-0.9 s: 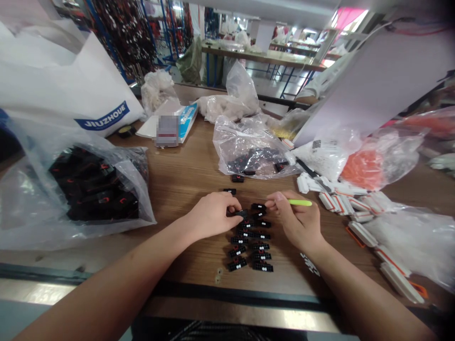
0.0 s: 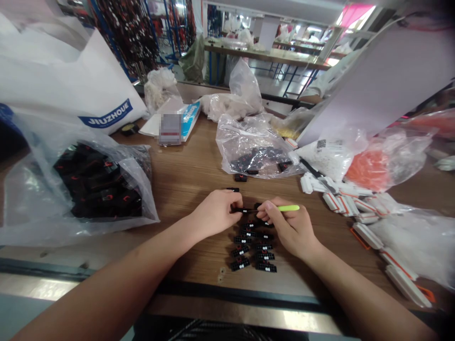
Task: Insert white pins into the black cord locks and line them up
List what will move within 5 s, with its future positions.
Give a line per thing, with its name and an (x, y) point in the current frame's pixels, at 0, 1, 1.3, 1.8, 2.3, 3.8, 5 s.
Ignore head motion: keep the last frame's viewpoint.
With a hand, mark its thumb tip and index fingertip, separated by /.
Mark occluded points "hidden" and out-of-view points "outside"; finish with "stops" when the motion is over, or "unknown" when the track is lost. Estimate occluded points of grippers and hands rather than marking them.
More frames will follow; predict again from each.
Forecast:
lime-green handled pick tool: (283, 208) (280, 207) (277, 208) (303, 204) (305, 206) (276, 208) (278, 211)
black cord lock: (241, 210) (241, 210) (241, 211) (228, 198) stops
black cord lock: (247, 225) (247, 225) (247, 225) (247, 225) (243, 221) (240, 211) (241, 212)
left hand: (237, 213)/(239, 214) (237, 213)/(239, 214) (237, 213)/(239, 214) (231, 203)/(227, 199) (248, 223)/(249, 221) (236, 214)/(240, 215) (236, 214)/(238, 216)
right hand: (266, 205)/(260, 214) (264, 205)/(256, 212) (260, 205)/(254, 215) (283, 196)/(271, 202) (283, 198)/(271, 202) (259, 206)/(253, 216) (261, 208)/(254, 214)

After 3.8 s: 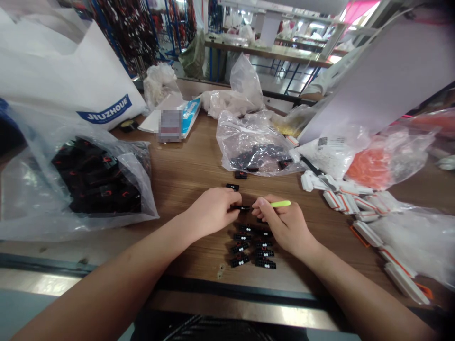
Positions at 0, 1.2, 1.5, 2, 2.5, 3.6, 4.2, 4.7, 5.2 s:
lime-green handled pick tool: (276, 205) (278, 208) (273, 210) (296, 206) (299, 205) (275, 212) (280, 211) (272, 212) (300, 210)
black cord lock: (240, 208) (240, 209) (240, 209) (226, 204) hidden hidden hidden hidden hidden
black cord lock: (245, 229) (245, 229) (245, 229) (245, 229) (242, 224) (240, 215) (240, 216) (239, 215) (218, 209)
left hand: (236, 211)/(240, 212) (236, 211)/(238, 213) (236, 211)/(236, 213) (230, 209)/(226, 204) (246, 228)/(248, 224) (235, 217)/(233, 220) (235, 217)/(234, 220) (236, 218)/(235, 220) (237, 226)/(237, 220)
right hand: (258, 203)/(253, 213) (261, 205)/(254, 211) (256, 207)/(252, 217) (276, 200)/(268, 214) (278, 199)/(270, 213) (257, 210)/(253, 223) (261, 207)/(254, 218) (255, 210)/(251, 223) (278, 202)/(267, 209)

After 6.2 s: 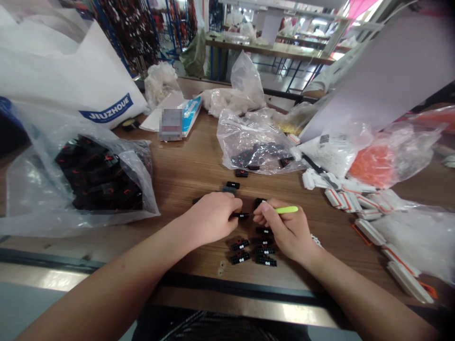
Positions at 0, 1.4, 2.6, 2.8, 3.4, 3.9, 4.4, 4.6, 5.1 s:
lime-green handled pick tool: (282, 210) (272, 210) (306, 209) (296, 210) (282, 216) (282, 216) (274, 216) (273, 221) (281, 217)
black cord lock: (240, 244) (240, 244) (238, 226) stops
left hand: (233, 216)/(232, 219) (234, 216)/(235, 218) (236, 228)/(243, 228) (239, 222)/(245, 221) (239, 224)/(239, 224) stops
right hand: (263, 207)/(256, 218) (256, 209)/(251, 221) (285, 199)/(271, 208) (274, 204)/(264, 215) (263, 212)/(256, 225) (263, 212)/(257, 224) (257, 215)/(255, 229) (255, 217)/(255, 231) (261, 214)/(255, 227)

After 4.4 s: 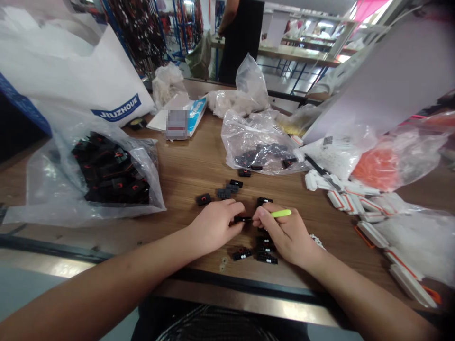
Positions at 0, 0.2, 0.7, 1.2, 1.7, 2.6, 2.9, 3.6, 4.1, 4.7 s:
lime-green handled pick tool: (276, 214) (274, 219) (282, 216) (279, 215) (300, 210) (306, 212) (283, 214) (280, 217) (271, 221) (279, 219)
black cord lock: (242, 220) (242, 221) (242, 220) (242, 219) (238, 217) (240, 211) stops
black cord lock: (242, 255) (242, 255) (242, 255) (242, 255) (242, 255) (240, 240) (236, 220) stops
left hand: (240, 223)/(240, 224) (240, 223)/(241, 223) (241, 223)/(242, 222) (240, 222)/(242, 222) (237, 220)/(238, 218) (241, 243)/(237, 242) (238, 223)/(236, 222) stops
right hand: (259, 213)/(257, 227) (258, 215)/(257, 228) (263, 212)/(257, 224) (260, 211)/(255, 224) (278, 204)/(266, 214) (284, 203)/(271, 212) (265, 210)/(258, 224) (261, 212)/(255, 226) (254, 217)/(251, 231) (258, 216)/(251, 226)

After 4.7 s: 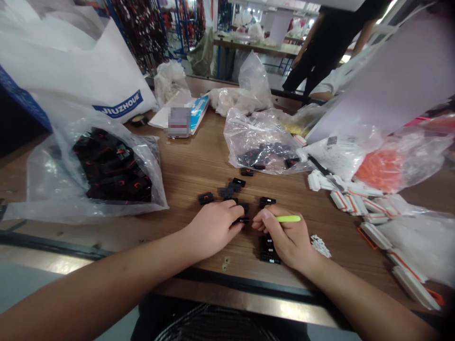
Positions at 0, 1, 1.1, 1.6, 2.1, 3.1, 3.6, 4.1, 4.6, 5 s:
lime-green handled pick tool: (284, 219) (324, 210) (324, 210) (332, 201) (341, 200) (298, 202) (296, 203) (286, 204) (292, 203) (287, 203)
black cord lock: (268, 201) (268, 201) (268, 201) (268, 201) (269, 203) (252, 209) stops
left hand: (241, 223)/(240, 224) (245, 224)/(246, 206) (246, 223)/(251, 208) (239, 202)/(244, 203) (266, 209)/(269, 207) (250, 211)/(252, 212) stops
right hand: (262, 215)/(255, 226) (298, 199)/(282, 208) (298, 199)/(282, 208) (311, 188)/(292, 197) (323, 186)/(300, 193) (280, 196)/(270, 209) (278, 196)/(268, 208) (271, 200)/(264, 211) stops

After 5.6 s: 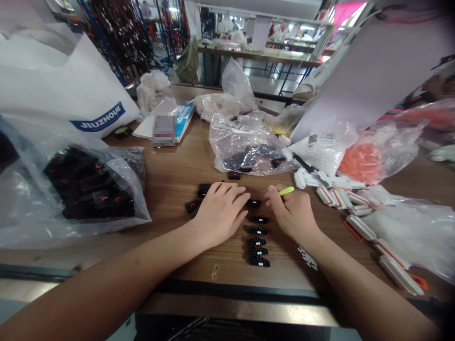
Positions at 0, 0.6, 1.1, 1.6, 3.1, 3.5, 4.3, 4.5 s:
lime-green handled pick tool: (283, 192) (283, 197) (279, 198) (280, 198) (277, 201) (278, 201) (296, 187) (282, 195)
black cord lock: (253, 203) (244, 209) (243, 208) (244, 208) (244, 208) (244, 208) (233, 203) hidden
left hand: (247, 210)/(251, 198) (243, 210)/(245, 207) (243, 210)/(245, 208) (243, 210)/(245, 208) (243, 211)/(245, 207) (243, 211)/(244, 208) (235, 207)/(237, 202) (248, 220)/(250, 211)
right hand: (268, 188)/(266, 204) (267, 191)/(259, 206) (263, 193)/(256, 206) (264, 193)/(256, 207) (260, 196)/(254, 209) (261, 196)/(254, 209) (279, 188)/(280, 207) (270, 195)/(276, 215)

